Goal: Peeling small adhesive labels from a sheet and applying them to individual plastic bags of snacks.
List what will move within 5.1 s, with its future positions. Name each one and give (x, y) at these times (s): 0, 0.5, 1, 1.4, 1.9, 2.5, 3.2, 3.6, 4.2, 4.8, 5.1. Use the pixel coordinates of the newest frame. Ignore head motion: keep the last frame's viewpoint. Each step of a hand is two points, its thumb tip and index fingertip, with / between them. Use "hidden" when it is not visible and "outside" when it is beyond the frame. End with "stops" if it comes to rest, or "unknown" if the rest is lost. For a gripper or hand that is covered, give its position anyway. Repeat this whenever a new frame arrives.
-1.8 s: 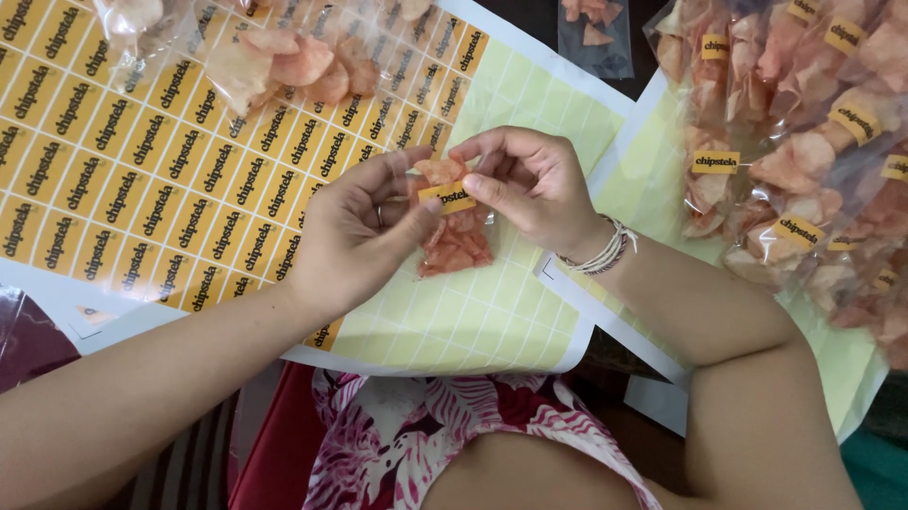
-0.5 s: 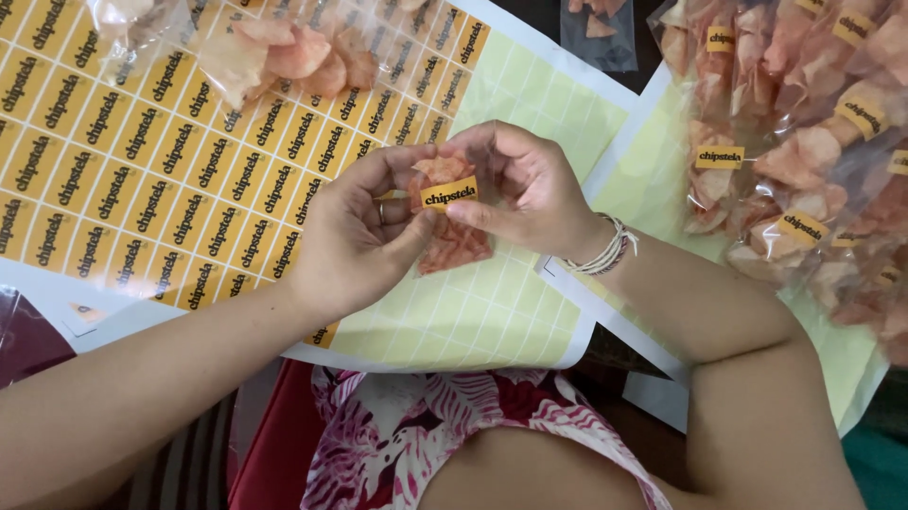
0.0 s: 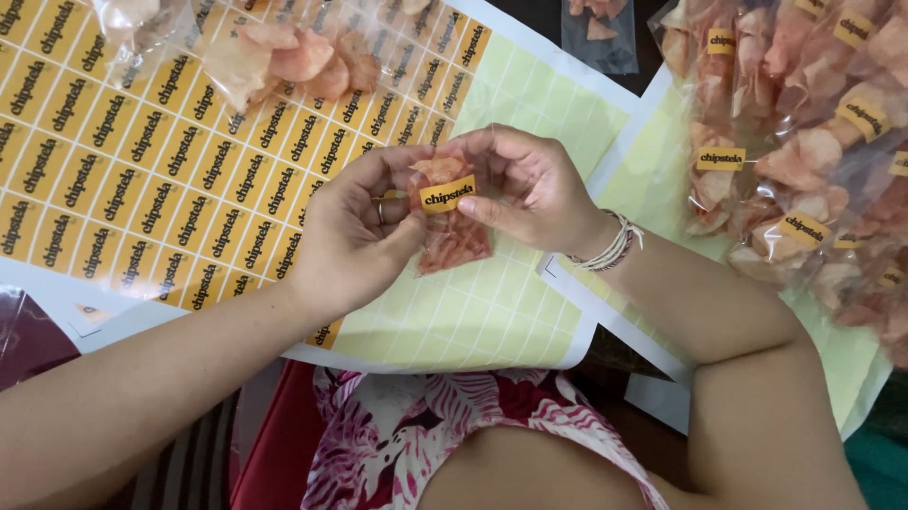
small clear bag of reddish chips: (451, 213) (455, 230) (467, 232) (478, 236) (475, 240) (460, 237) (571, 349) (672, 401) (728, 376) (813, 365) (850, 349)
left hand: (426, 212)/(434, 158) (447, 221)/(435, 164) (459, 227)/(448, 155) (461, 228)/(450, 164) (456, 225)/(445, 158) (441, 220)/(449, 161) (542, 328)/(555, 279) (630, 371)/(660, 335) (733, 376)/(737, 332) (819, 356)/(827, 313) (797, 333)/(811, 286)
right hand: (457, 205)/(443, 156) (458, 213)/(440, 168) (467, 224)/(452, 168) (490, 225)/(471, 174) (476, 215)/(466, 172) (453, 220)/(445, 178) (585, 352)/(582, 322) (707, 399)/(704, 365) (746, 384)/(747, 352) (837, 372)/(835, 336) (881, 369)/(888, 339)

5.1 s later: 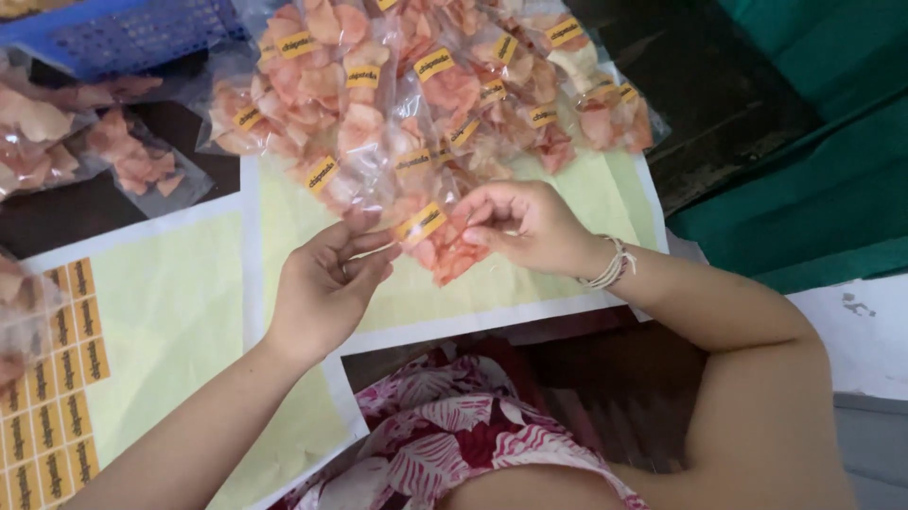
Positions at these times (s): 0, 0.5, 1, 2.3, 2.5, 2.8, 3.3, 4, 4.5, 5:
small clear bag of reddish chips: (436, 238) (552, 53) (527, 31) hidden hidden hidden hidden hidden hidden hidden
small clear bag of reddish chip pieces: (142, 160) (142, 160) (142, 160) (142, 160) (129, 158) (166, 204) (90, 290) (167, 250) stops
left hand: (382, 266)/(376, 224) (420, 271)/(429, 233) (490, 172)/(503, 121) (139, 439)/(100, 394) (130, 447)/(91, 399) (135, 439)/(50, 401) (145, 435)/(46, 400) (142, 426)/(46, 384) (129, 404)/(45, 366) (129, 405)/(56, 375)
right hand: (465, 232)/(455, 206) (569, 56)/(573, 32) (528, 41)/(534, 15) (189, 207)/(143, 208) (177, 197)/(123, 195) (141, 271)/(81, 266) (47, 387)/outside (83, 412)/(23, 390) (64, 413)/(4, 375) (70, 406)/(29, 377)

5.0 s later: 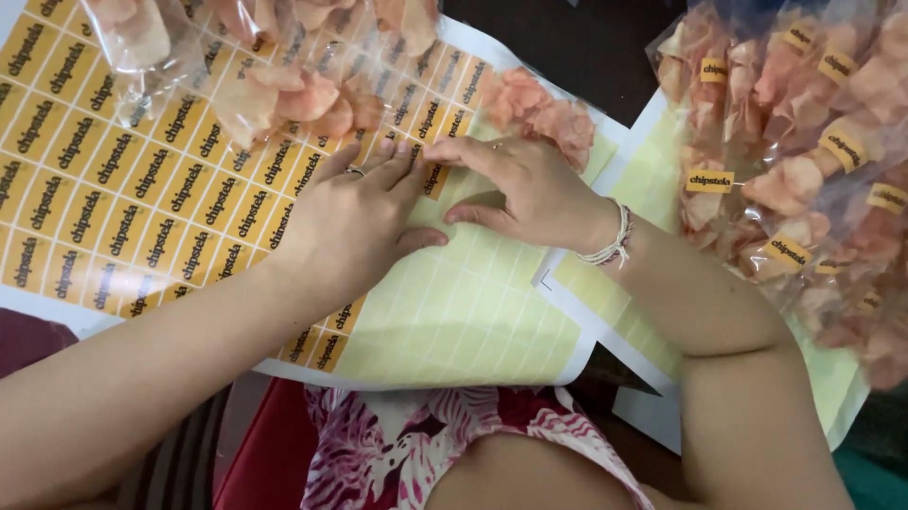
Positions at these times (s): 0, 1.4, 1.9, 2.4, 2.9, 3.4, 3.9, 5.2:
small clear bag of reddish chip pieces: (536, 113) (536, 113) (536, 113) (536, 113) (536, 113) (536, 113) (528, 113) (461, 217)
yellow chipstela label: (434, 178) (437, 173) (448, 153) (450, 150) (436, 170) (447, 168) (553, 29) (547, 121)
left hand: (441, 239)/(422, 162) (444, 212)/(425, 163) (436, 200)/(419, 144) (430, 188)/(428, 184) (426, 179)/(428, 182) (432, 188)/(432, 188) (427, 216)/(439, 202) (456, 257)/(456, 203)
right hand: (444, 220)/(429, 157) (437, 188)/(440, 181) (455, 153)/(456, 147) (463, 154)/(468, 153) (439, 199)/(445, 188) (470, 173)/(478, 165) (539, 135)/(583, 39) (497, 239)/(563, 165)

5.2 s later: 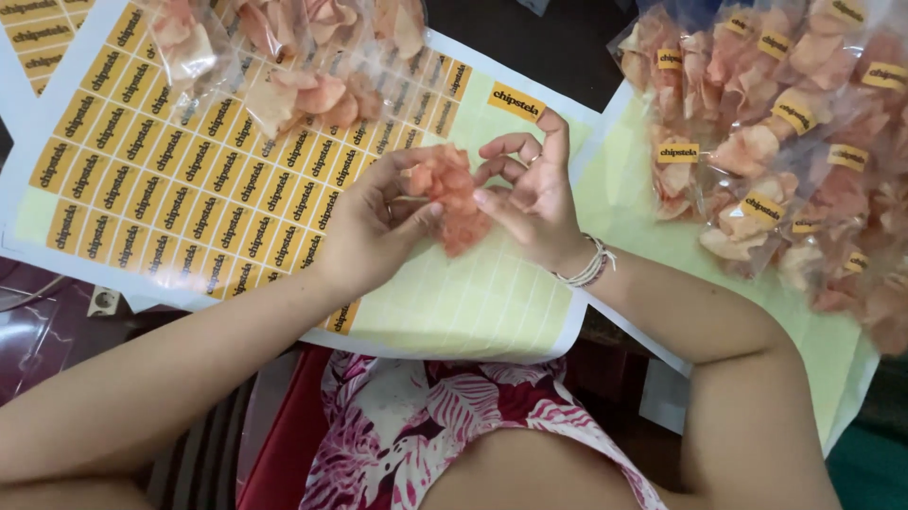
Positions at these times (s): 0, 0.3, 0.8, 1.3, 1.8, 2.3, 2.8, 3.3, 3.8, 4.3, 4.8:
small clear bag of reddish chip pieces: (454, 198) (460, 208) (459, 222) (458, 228) (458, 220) (454, 208) (458, 211) stops
yellow chipstela label: (515, 102) (507, 108) (494, 115) (483, 116) (487, 109) (506, 98) (457, 194) (452, 195) stops
left hand: (443, 209)/(440, 163) (447, 213)/(426, 134) (426, 181)/(421, 159) (407, 153)/(411, 165) (417, 175)/(401, 132) (430, 203)/(396, 123) (434, 215)/(429, 163) (436, 210)/(428, 160) (436, 203)/(428, 163) stops
right hand: (478, 196)/(526, 127) (482, 200)/(519, 126) (480, 201)/(506, 130) (476, 203)/(501, 125) (471, 195)/(502, 118) (482, 174)/(519, 115) (469, 190)/(473, 193) (465, 193)/(469, 194) (463, 193)/(467, 196) (462, 193)/(468, 194) (461, 202)/(465, 195)

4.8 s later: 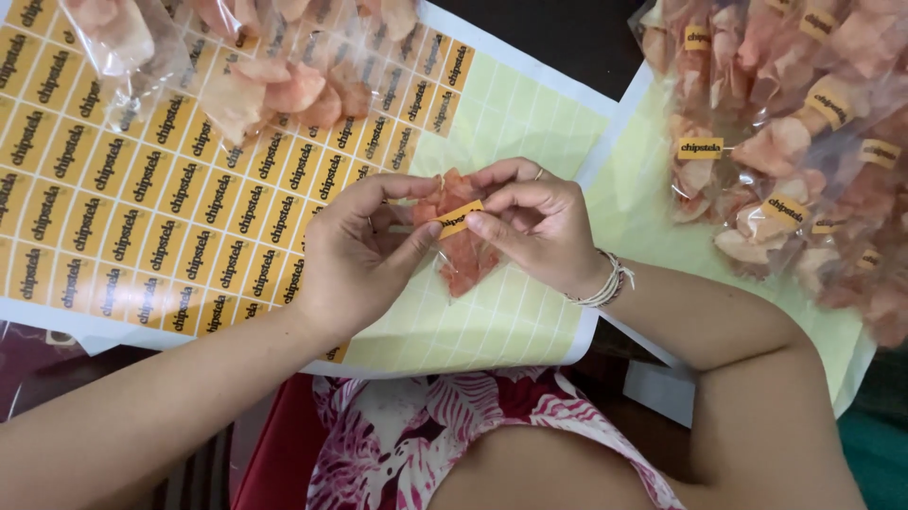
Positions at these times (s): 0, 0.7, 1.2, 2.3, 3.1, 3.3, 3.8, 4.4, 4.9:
left hand: (440, 228)/(433, 190) (458, 242)/(414, 147) (456, 242)/(421, 157) (450, 239)/(426, 160) (451, 240)/(425, 165) (442, 239)/(428, 165) (446, 235)/(424, 165) (458, 249)/(419, 165) (449, 245)/(416, 165)
right hand: (470, 223)/(475, 215) (468, 238)/(476, 234) stops

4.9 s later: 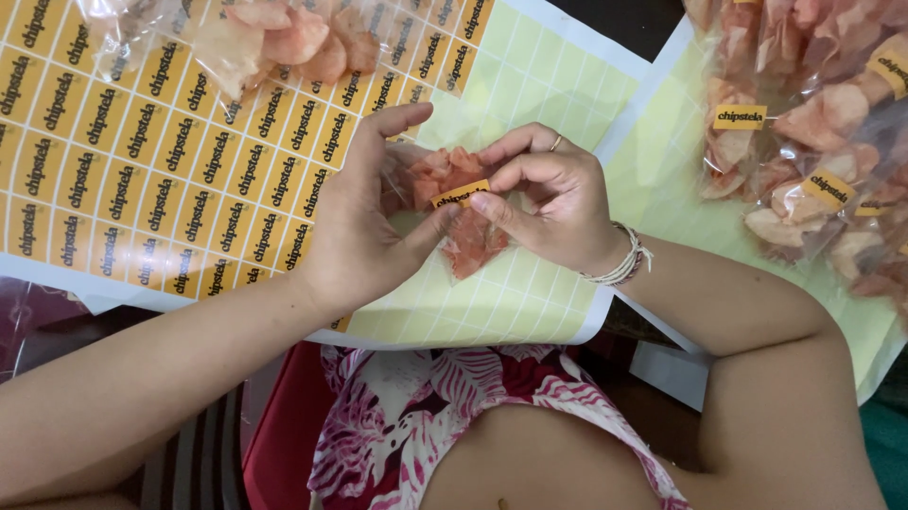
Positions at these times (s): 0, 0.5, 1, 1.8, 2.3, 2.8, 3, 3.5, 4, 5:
left hand: (457, 210)/(423, 119) (457, 209)/(426, 117) (458, 206)/(468, 160) stops
right hand: (474, 199)/(487, 196) (470, 202)/(486, 194) (469, 203)/(487, 193) (476, 195)/(487, 191) (471, 195)/(486, 192) (470, 203)/(485, 196) (473, 199)/(485, 195) (475, 197)/(505, 186) (472, 203)/(507, 175) (463, 197)/(481, 186)

